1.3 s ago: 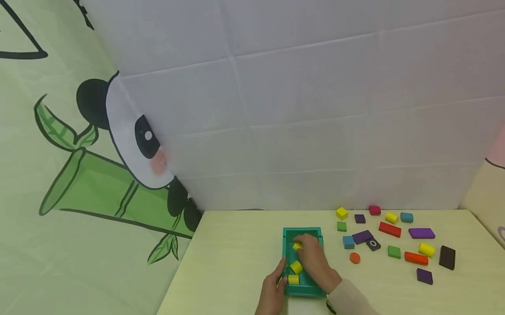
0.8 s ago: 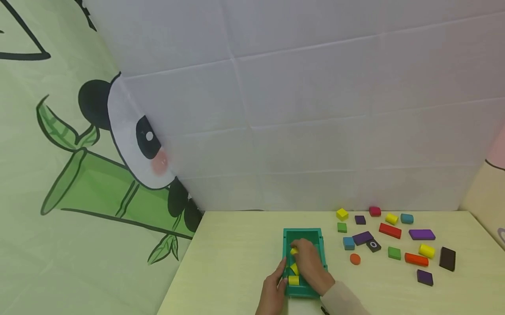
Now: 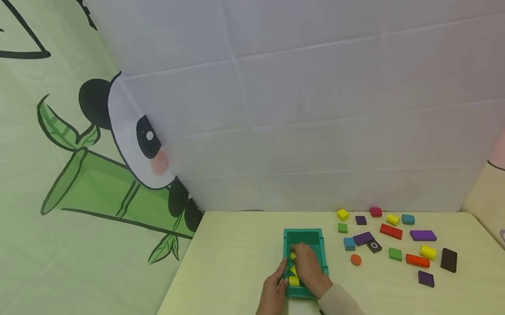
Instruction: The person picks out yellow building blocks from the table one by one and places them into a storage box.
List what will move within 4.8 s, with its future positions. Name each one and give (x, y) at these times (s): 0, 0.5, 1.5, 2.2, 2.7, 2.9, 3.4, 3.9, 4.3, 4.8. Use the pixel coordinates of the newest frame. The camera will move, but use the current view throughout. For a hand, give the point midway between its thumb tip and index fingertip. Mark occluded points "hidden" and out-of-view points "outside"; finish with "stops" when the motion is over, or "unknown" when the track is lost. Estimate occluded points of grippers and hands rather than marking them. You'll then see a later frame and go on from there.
right hand: (286, 251) (286, 250) (301, 229) (322, 218) (329, 216) (330, 215) stops

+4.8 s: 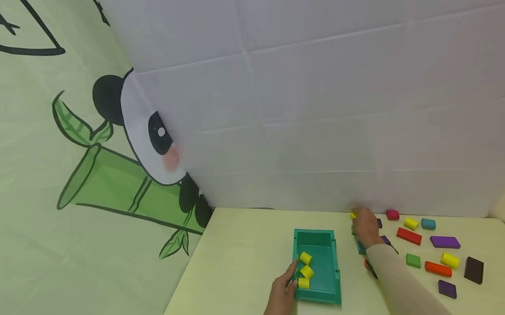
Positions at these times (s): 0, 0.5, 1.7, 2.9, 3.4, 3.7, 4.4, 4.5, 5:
yellow cube block: (353, 215) (354, 216) (348, 216) (329, 218) (323, 223) (320, 226) (318, 233) stops
right hand: (346, 214) (347, 215) (340, 213) (320, 215) (314, 220) (310, 224) (307, 233) stops

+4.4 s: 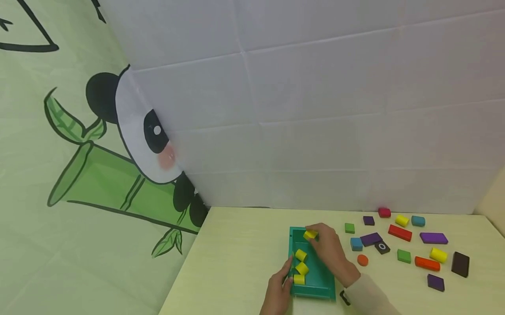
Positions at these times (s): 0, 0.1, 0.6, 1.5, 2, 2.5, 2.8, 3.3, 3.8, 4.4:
yellow cube block: (310, 234) (310, 236) (309, 237) (306, 248) hidden hidden hidden hidden hidden (312, 260)
right hand: (300, 233) (299, 235) (299, 236) (298, 244) (299, 252) (300, 256) (299, 258) (299, 259) (299, 253) (309, 235)

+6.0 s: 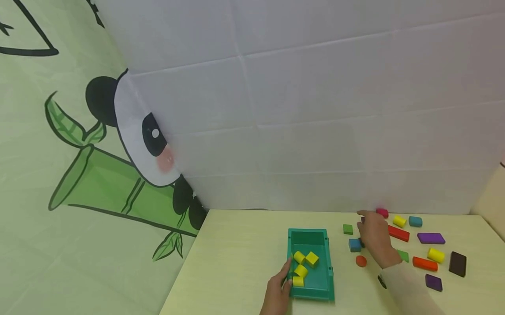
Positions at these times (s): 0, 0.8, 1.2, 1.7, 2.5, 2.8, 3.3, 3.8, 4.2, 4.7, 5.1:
yellow cylinder block: (399, 221) (399, 221) (399, 221) hidden hidden hidden hidden hidden (388, 215) (379, 213) (368, 214)
right hand: (349, 218) (365, 216) (369, 217) (378, 216) (385, 216) (387, 217) (390, 220) (388, 218) (382, 214) (369, 212) (358, 213)

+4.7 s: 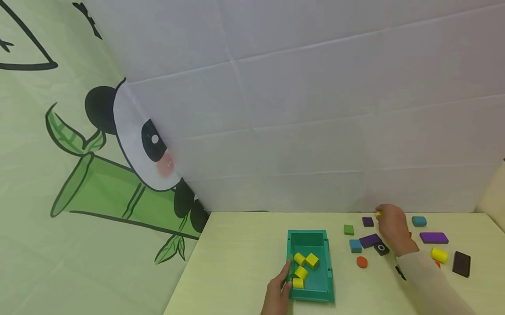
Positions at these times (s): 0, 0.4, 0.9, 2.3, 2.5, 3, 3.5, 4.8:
yellow cylinder block: (378, 214) (367, 214) (353, 215) (328, 234) (325, 237) (319, 246) (311, 257) hidden
right hand: (370, 212) (358, 214) (344, 215) (320, 234) (317, 237) (310, 246) (304, 256) (298, 268)

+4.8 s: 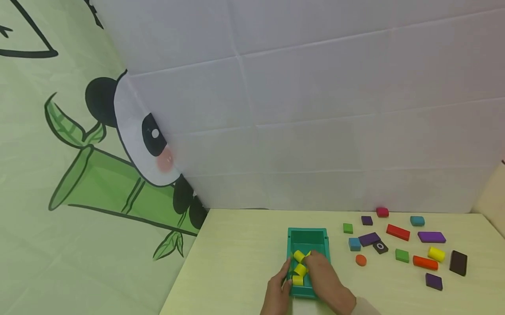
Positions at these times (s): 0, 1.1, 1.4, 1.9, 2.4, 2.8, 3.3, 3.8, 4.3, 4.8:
right hand: (298, 265) (298, 267) (299, 266) (299, 266) (296, 259) (304, 247) (333, 237) (353, 235) (381, 236) (404, 239)

